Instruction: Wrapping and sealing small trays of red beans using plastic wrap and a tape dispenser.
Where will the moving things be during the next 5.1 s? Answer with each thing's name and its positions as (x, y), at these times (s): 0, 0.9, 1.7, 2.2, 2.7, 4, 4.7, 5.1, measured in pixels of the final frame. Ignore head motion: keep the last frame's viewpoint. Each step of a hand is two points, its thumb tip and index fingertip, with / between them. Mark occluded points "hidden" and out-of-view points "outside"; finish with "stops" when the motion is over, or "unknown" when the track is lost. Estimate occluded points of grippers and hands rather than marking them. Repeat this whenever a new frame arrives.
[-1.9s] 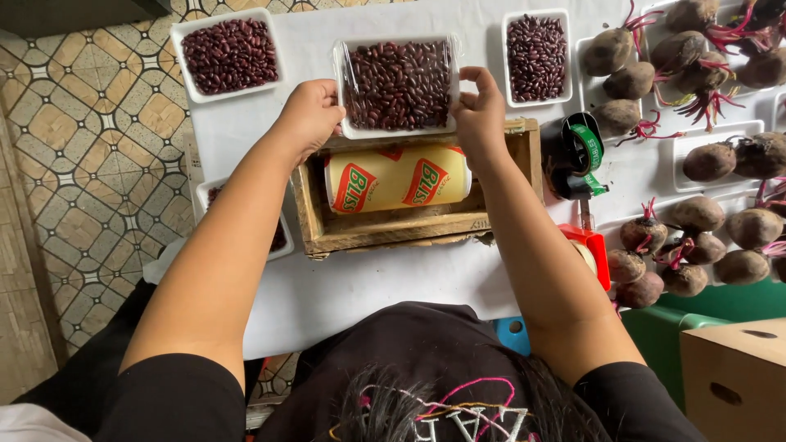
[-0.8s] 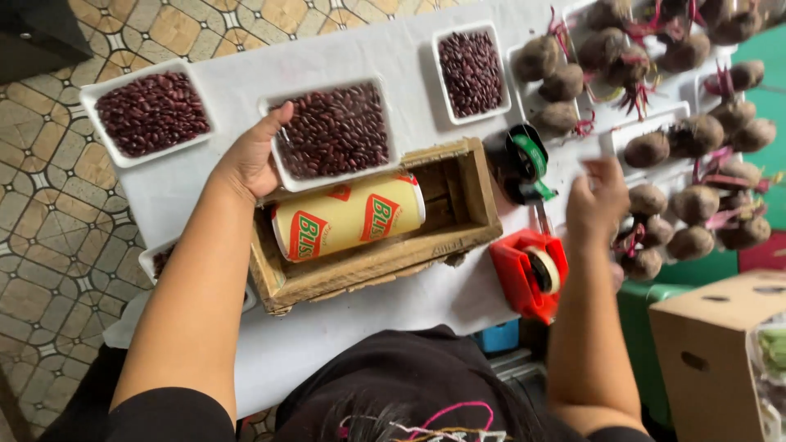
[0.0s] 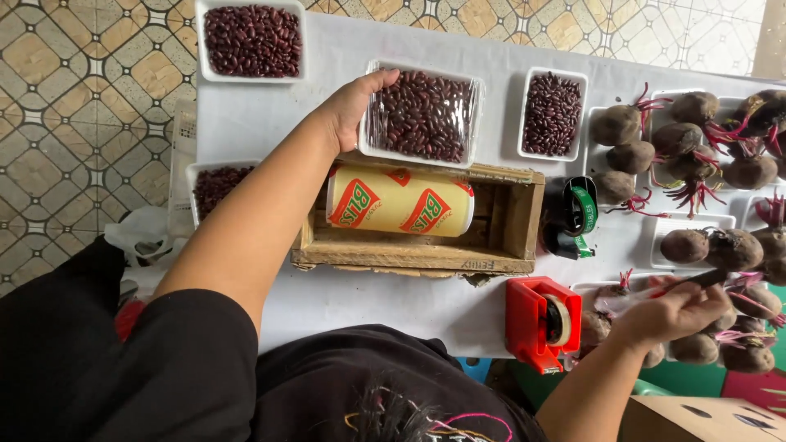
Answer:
white foam tray of red beans in plastic wrap: (421, 115) (422, 107) (420, 105) (419, 106) (420, 98) (419, 225) (414, 309) (406, 317)
small knife with clear and red handle: (675, 285) (505, 179) (462, 176) (513, 187) (607, 260) hidden (533, 266) (533, 266)
left hand: (399, 74)/(405, 87) (400, 65)/(393, 70) (403, 63)/(416, 83) (399, 65)/(391, 74) (395, 60)/(391, 61) (390, 185)/(415, 194) (371, 315)/(418, 304) (356, 325)/(409, 306)
right hand: (678, 280)/(685, 277) (506, 146)/(501, 135) (389, 161)/(368, 149) (439, 180)/(422, 161) (542, 220)/(514, 206) (517, 241)/(475, 223) (486, 288)/(489, 282) (497, 282)/(488, 284)

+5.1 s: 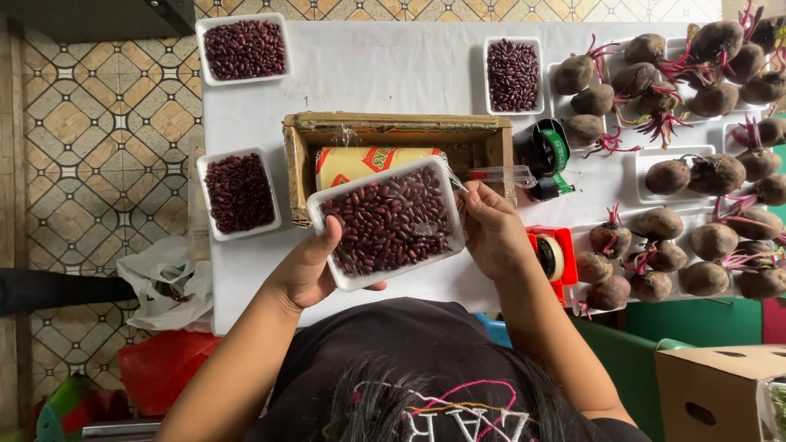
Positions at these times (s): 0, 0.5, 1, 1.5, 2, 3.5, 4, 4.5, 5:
white foam tray of red beans in plastic wrap: (387, 222) (387, 232) (389, 242) (385, 241) (396, 251) (385, 240) (371, 212) (394, 265) (403, 269)
left hand: (335, 203)/(387, 207) (342, 212)/(385, 213) (342, 227)/(384, 217) (331, 219)/(381, 221) (339, 224)/(396, 235) (325, 202)/(387, 224) (279, 178)/(352, 180) (348, 220)/(371, 219) (360, 225)/(379, 217)
right hand: (467, 191)/(461, 197) (461, 187)/(450, 197) (475, 186)/(469, 195) (482, 185)/(474, 192) (472, 194)/(466, 202) (469, 212)/(433, 189) (440, 231)/(427, 213) (447, 209)/(434, 191) (436, 210)/(436, 215)

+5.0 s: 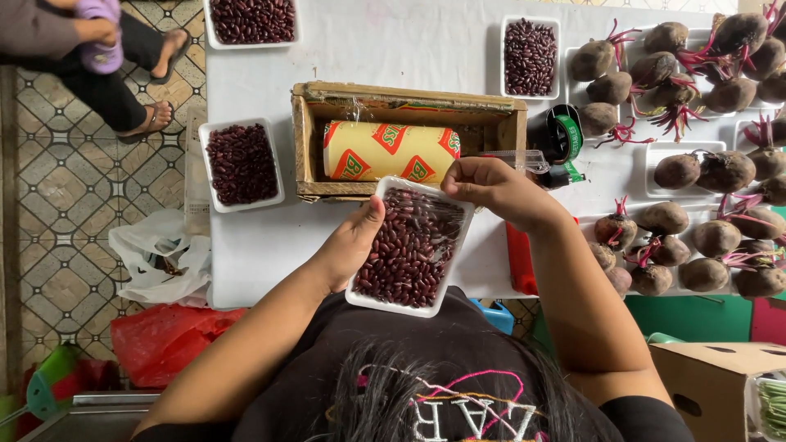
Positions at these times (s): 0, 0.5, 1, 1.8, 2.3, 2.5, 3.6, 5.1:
white foam tray of red beans in plastic wrap: (409, 247) (423, 251) (418, 258) (418, 256) (421, 261) (418, 259) (416, 268) (408, 266)
left hand: (369, 199)/(386, 193) (385, 213)/(404, 201) (418, 193)/(417, 196) (408, 168)/(409, 178) (401, 167)/(405, 180) (400, 165)/(402, 178) (386, 182)/(386, 188) (387, 226)/(406, 227)
right hand: (446, 188)/(446, 194) (453, 161)/(450, 171) (441, 169)/(440, 181) (443, 174)/(443, 183) (459, 169)/(460, 179) (449, 163)/(448, 173) (447, 185)/(448, 193) (464, 212)/(426, 202)

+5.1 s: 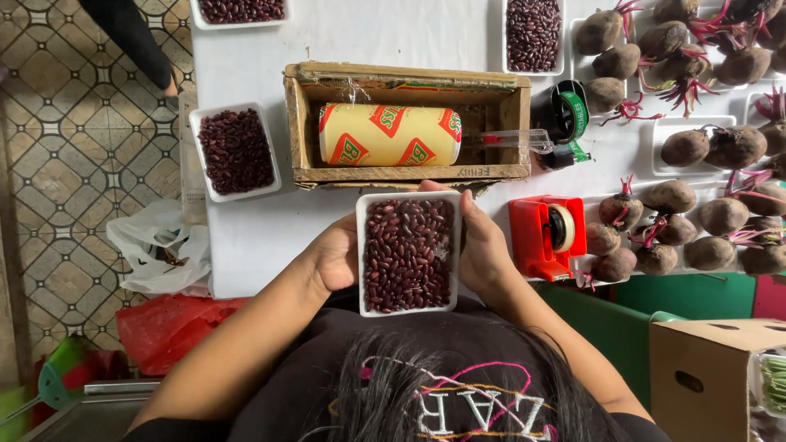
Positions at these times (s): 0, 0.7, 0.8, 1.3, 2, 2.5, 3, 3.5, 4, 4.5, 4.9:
white foam tray of red beans in plastic wrap: (409, 253) (395, 229) (388, 206) (417, 207) (426, 210) (400, 149) stops
left hand: (386, 213)/(405, 213) (336, 161)/(367, 180) (325, 160)/(359, 164) (352, 187)/(374, 192) (397, 225)/(415, 201) (375, 159)/(392, 154) (449, 221)/(471, 225) (563, 252)/(566, 200) (571, 238)/(557, 195) (574, 229)/(557, 193) (573, 233)/(565, 188)
right hand: (465, 197)/(426, 187) (470, 202)/(429, 211) (472, 207)/(425, 222) (498, 187)/(447, 190) (473, 200)/(451, 176) (441, 160)/(457, 104) (574, 274)/(576, 267) (549, 269)/(559, 261) (548, 265)/(554, 256) (549, 263)/(546, 254) (564, 260)/(560, 263)

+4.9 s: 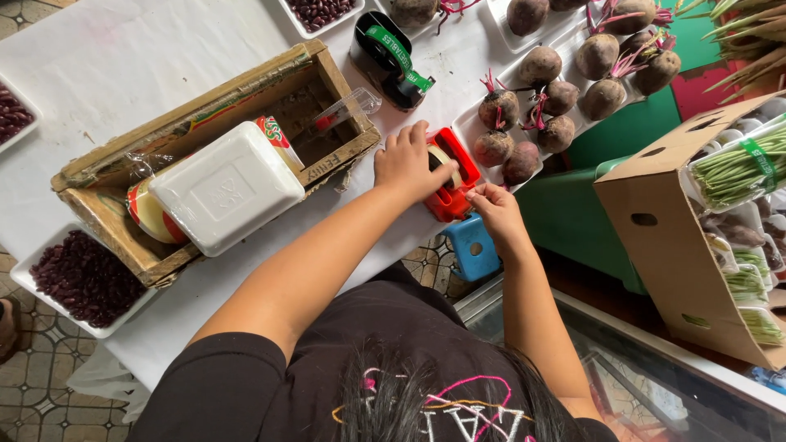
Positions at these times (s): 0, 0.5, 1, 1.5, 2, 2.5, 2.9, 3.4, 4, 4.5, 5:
strip of clear tape: hidden (470, 211) (477, 244) (475, 243) (420, 228) (225, 246) (213, 232) (190, 219) (188, 239) (232, 240) (314, 260)
left hand: (453, 167)/(423, 126) (443, 202)/(442, 138) (456, 222)/(431, 216) (466, 216)/(456, 233) (402, 205)/(404, 207) (173, 250)/(175, 249) (174, 209)/(167, 212) (145, 215)/(143, 213) (139, 221)/(141, 217) (170, 236)/(175, 235) (311, 244)/(309, 241)
right hand: (462, 194)/(461, 198) (478, 216)/(480, 224) (489, 261)/(492, 270) (487, 268)/(486, 270) (436, 251)/(435, 244) (268, 250)/(271, 216) (251, 253)/(265, 239) (234, 225)/(236, 210) (236, 252)/(242, 248) (285, 239)/(284, 230) (309, 271)/(305, 258)

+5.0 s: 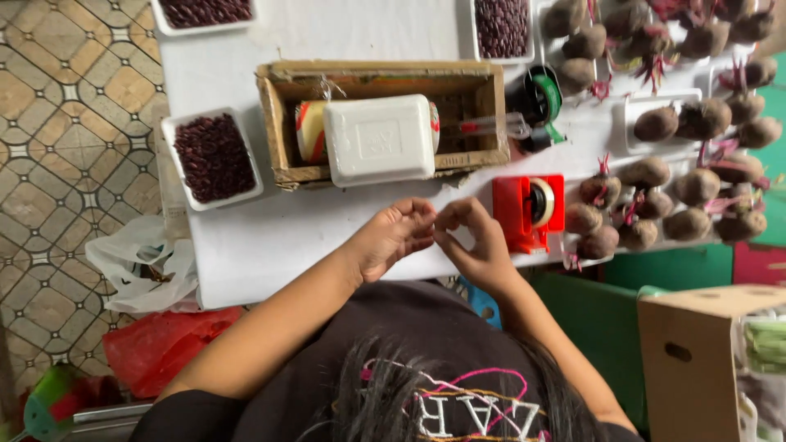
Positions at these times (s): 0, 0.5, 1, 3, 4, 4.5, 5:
strip of clear tape: (437, 227) (411, 228) (414, 216) hidden hidden hidden hidden
left hand: (436, 215)/(433, 212) (412, 243)/(414, 211) (409, 233)/(408, 223) (447, 302)/(463, 269) (518, 276)/(520, 270) (521, 251)/(520, 252) (532, 253)/(519, 259)
right hand: (434, 232)/(441, 219) (422, 235)/(417, 236) (425, 209)/(425, 207) (506, 272)/(526, 295) (524, 229)/(522, 233) (549, 329)/(547, 337) (543, 341)/(540, 346)

